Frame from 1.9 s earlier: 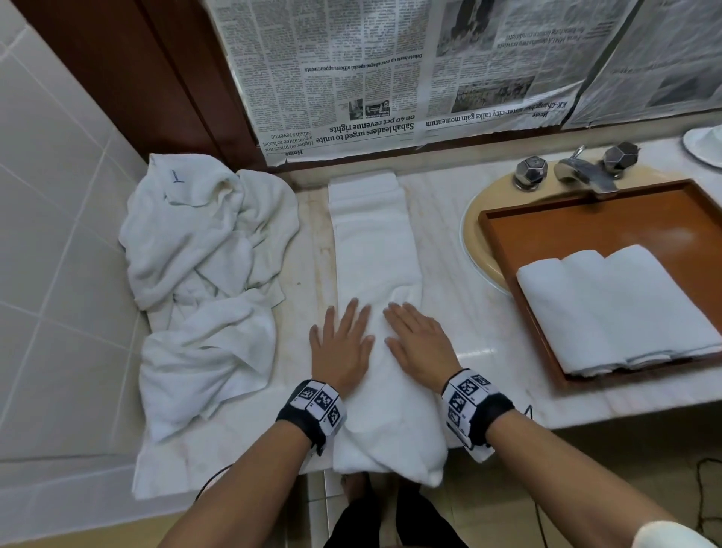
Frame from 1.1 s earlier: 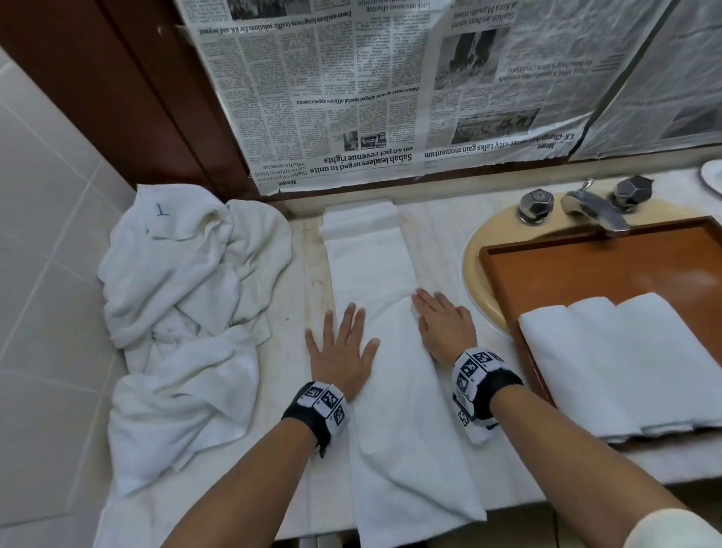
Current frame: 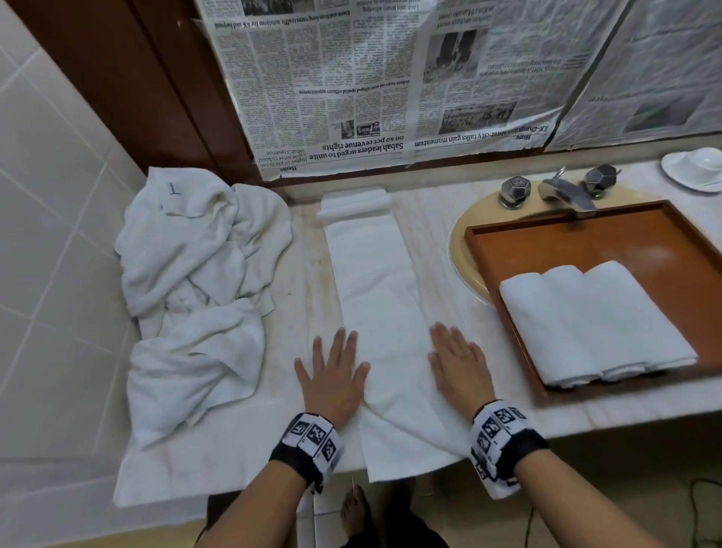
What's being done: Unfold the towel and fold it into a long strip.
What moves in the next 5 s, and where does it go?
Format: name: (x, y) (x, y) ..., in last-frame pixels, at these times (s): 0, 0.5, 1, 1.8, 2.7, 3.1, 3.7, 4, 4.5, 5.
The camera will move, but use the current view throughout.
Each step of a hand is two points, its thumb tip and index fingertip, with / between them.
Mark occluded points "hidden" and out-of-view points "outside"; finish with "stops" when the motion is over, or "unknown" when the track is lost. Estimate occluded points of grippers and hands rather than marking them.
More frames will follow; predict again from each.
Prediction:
white towel: (386, 336) (386, 340) (390, 341) (389, 339) (386, 337) (386, 338) (380, 320) (381, 311) (382, 317) (383, 322)
left hand: (364, 362)/(352, 332) (383, 420)/(384, 417) (373, 457)/(372, 453) (386, 385)/(376, 353) (381, 316)/(373, 293) (360, 317)/(351, 291) (368, 285)/(355, 263) (368, 286)/(355, 265) (354, 364)/(344, 335) (355, 395)/(350, 363)
right hand: (433, 352)/(433, 328) (447, 404)/(453, 402) (429, 409)/(426, 381) (427, 382)/(425, 348) (390, 324)/(383, 300) (408, 314)/(406, 288) (386, 283)/(387, 261) (390, 283)/(390, 264) (425, 346)/(422, 317) (428, 380)/(422, 349)

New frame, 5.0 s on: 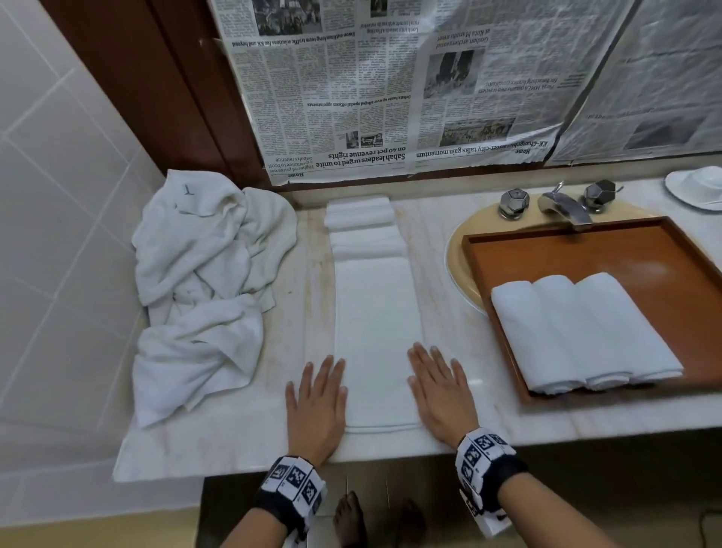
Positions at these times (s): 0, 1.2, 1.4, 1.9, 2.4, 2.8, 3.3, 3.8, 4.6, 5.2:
left hand: (344, 389)/(342, 360) (350, 397)/(341, 397) (356, 416)/(358, 411) (357, 399)/(359, 390) (353, 379)/(341, 384) (362, 409)/(359, 392) (349, 386)/(348, 382) (356, 378)/(351, 379) (356, 384)/(329, 412) (365, 416)/(358, 388)
right hand: (415, 379)/(412, 350) (411, 396)/(407, 392) (424, 422)/(416, 411) (416, 416)/(416, 411) (415, 383)/(412, 379) (420, 409)/(418, 398) (418, 373)/(419, 370) (414, 401)/(415, 383) (415, 376)/(424, 384) (402, 394)/(407, 379)

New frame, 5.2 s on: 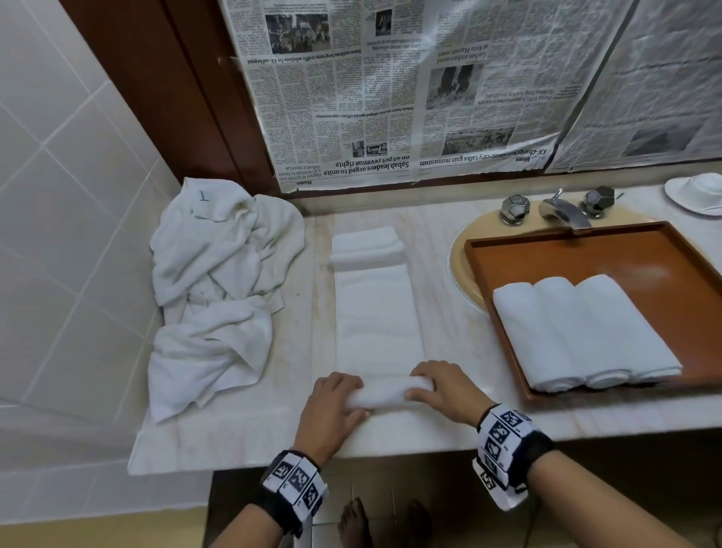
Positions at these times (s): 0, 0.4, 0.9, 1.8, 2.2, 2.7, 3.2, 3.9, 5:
white towel: (377, 328) (380, 324) (382, 330) (386, 335) (386, 337) (388, 339) (385, 337) (384, 349) (380, 354)
left hand: (370, 412)/(363, 386) (367, 377)/(358, 379) (371, 410)/(366, 378) (376, 386)/(364, 362) (376, 385)/(367, 372) (390, 394)/(374, 365) (385, 379)/(372, 350) (388, 401)/(374, 358) (388, 376)/(373, 374)
right hand: (406, 391)/(411, 377) (406, 390)/(402, 370) (412, 379)/(412, 384) (401, 377)/(413, 385) (398, 400)/(407, 375) (399, 371)/(409, 371) (399, 378)/(403, 367) (393, 390)/(397, 373) (399, 400)/(403, 359)

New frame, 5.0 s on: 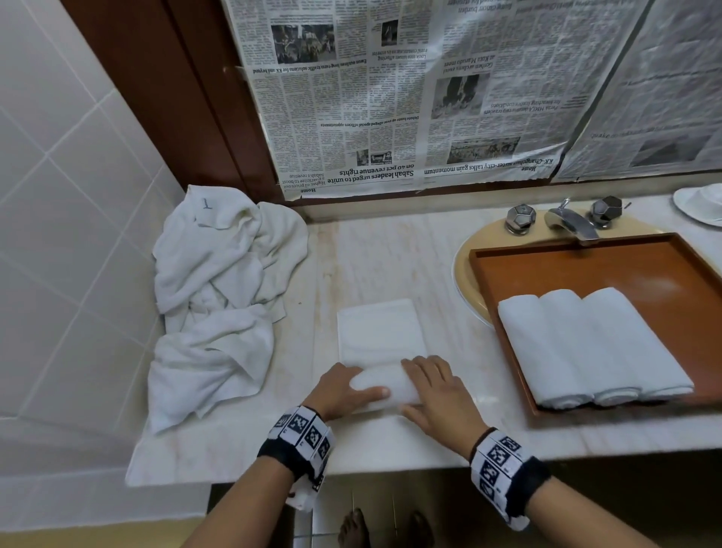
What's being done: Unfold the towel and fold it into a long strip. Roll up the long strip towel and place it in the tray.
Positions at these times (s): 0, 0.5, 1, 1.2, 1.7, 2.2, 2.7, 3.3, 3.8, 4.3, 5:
white towel: (382, 366) (384, 377) (381, 377) (384, 379) (384, 384) (384, 378) (386, 387) (421, 377) (574, 355) (709, 332) (678, 345)
left hand: (391, 390)/(375, 387) (387, 405)/(372, 376) (386, 413)/(369, 361) (380, 414)/(369, 366) (379, 415)/(370, 365) (390, 401)/(371, 357) (387, 396)/(368, 375) (412, 382)/(403, 360) (582, 347)/(569, 319) (721, 316)/(701, 295) (699, 323)/(668, 303)
right hand: (402, 415)/(406, 372) (400, 378)/(404, 371) (397, 400)/(399, 372) (397, 383)/(406, 368) (390, 394)/(398, 380) (395, 399)/(394, 358) (391, 402)/(404, 372) (427, 403)/(445, 381) (603, 380)/(618, 356) outside outside/(699, 366)

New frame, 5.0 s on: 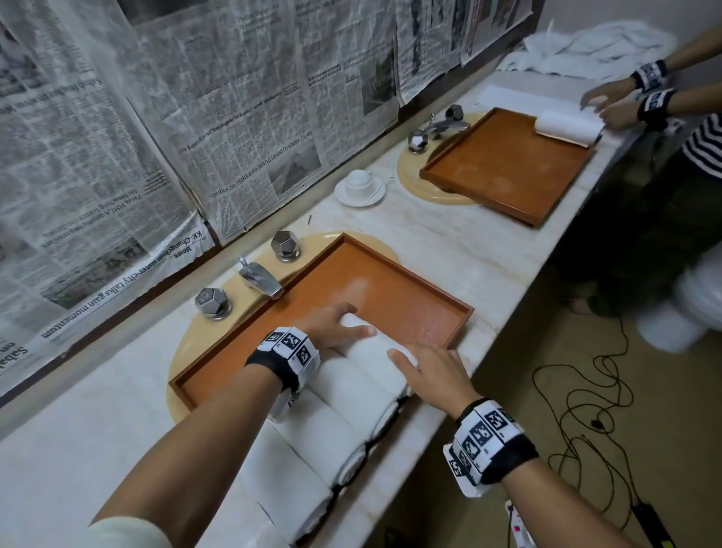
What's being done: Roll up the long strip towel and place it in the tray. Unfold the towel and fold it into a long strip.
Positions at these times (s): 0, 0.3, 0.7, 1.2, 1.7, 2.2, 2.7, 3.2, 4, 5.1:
left hand: (374, 330)/(357, 313) (363, 326)/(347, 303) (329, 345)/(313, 315) (254, 447)/(238, 399) outside outside outside outside outside outside
right hand: (393, 349)/(398, 360) (395, 347)/(411, 370) (388, 355)/(402, 332) (301, 426)/(321, 367) outside outside outside outside outside outside

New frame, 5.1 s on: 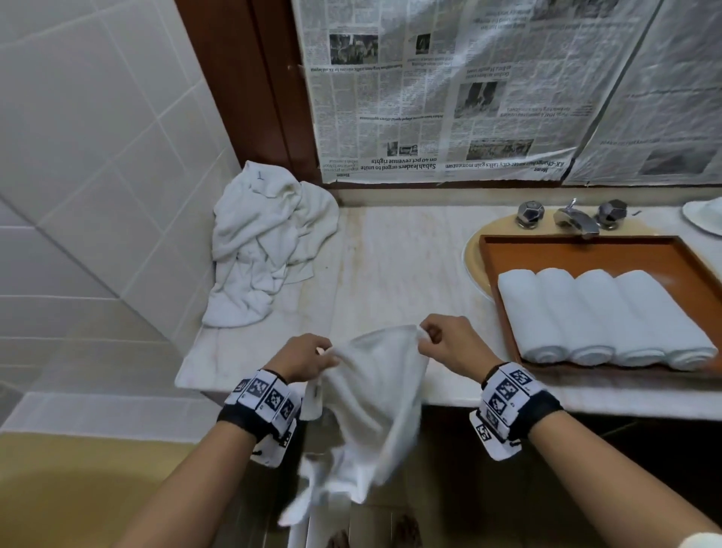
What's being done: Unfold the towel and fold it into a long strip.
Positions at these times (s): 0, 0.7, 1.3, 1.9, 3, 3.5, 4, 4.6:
white towel: (363, 412) (382, 387) (376, 359) (381, 370) (388, 346) (397, 333) stops
left hand: (337, 357)/(331, 360) (315, 329)/(303, 327) (319, 285)/(305, 292) (314, 270)/(310, 276) (313, 244)/(316, 247) (333, 229)/(337, 231) (338, 228)/(341, 230) (377, 243)/(375, 234)
right hand: (422, 344)/(424, 343) (452, 306)/(453, 308) (465, 299)/(461, 285) (475, 281)/(465, 288) (471, 238)/(468, 244) (451, 230)/(450, 230) (445, 226)/(444, 228) (390, 247)/(392, 237)

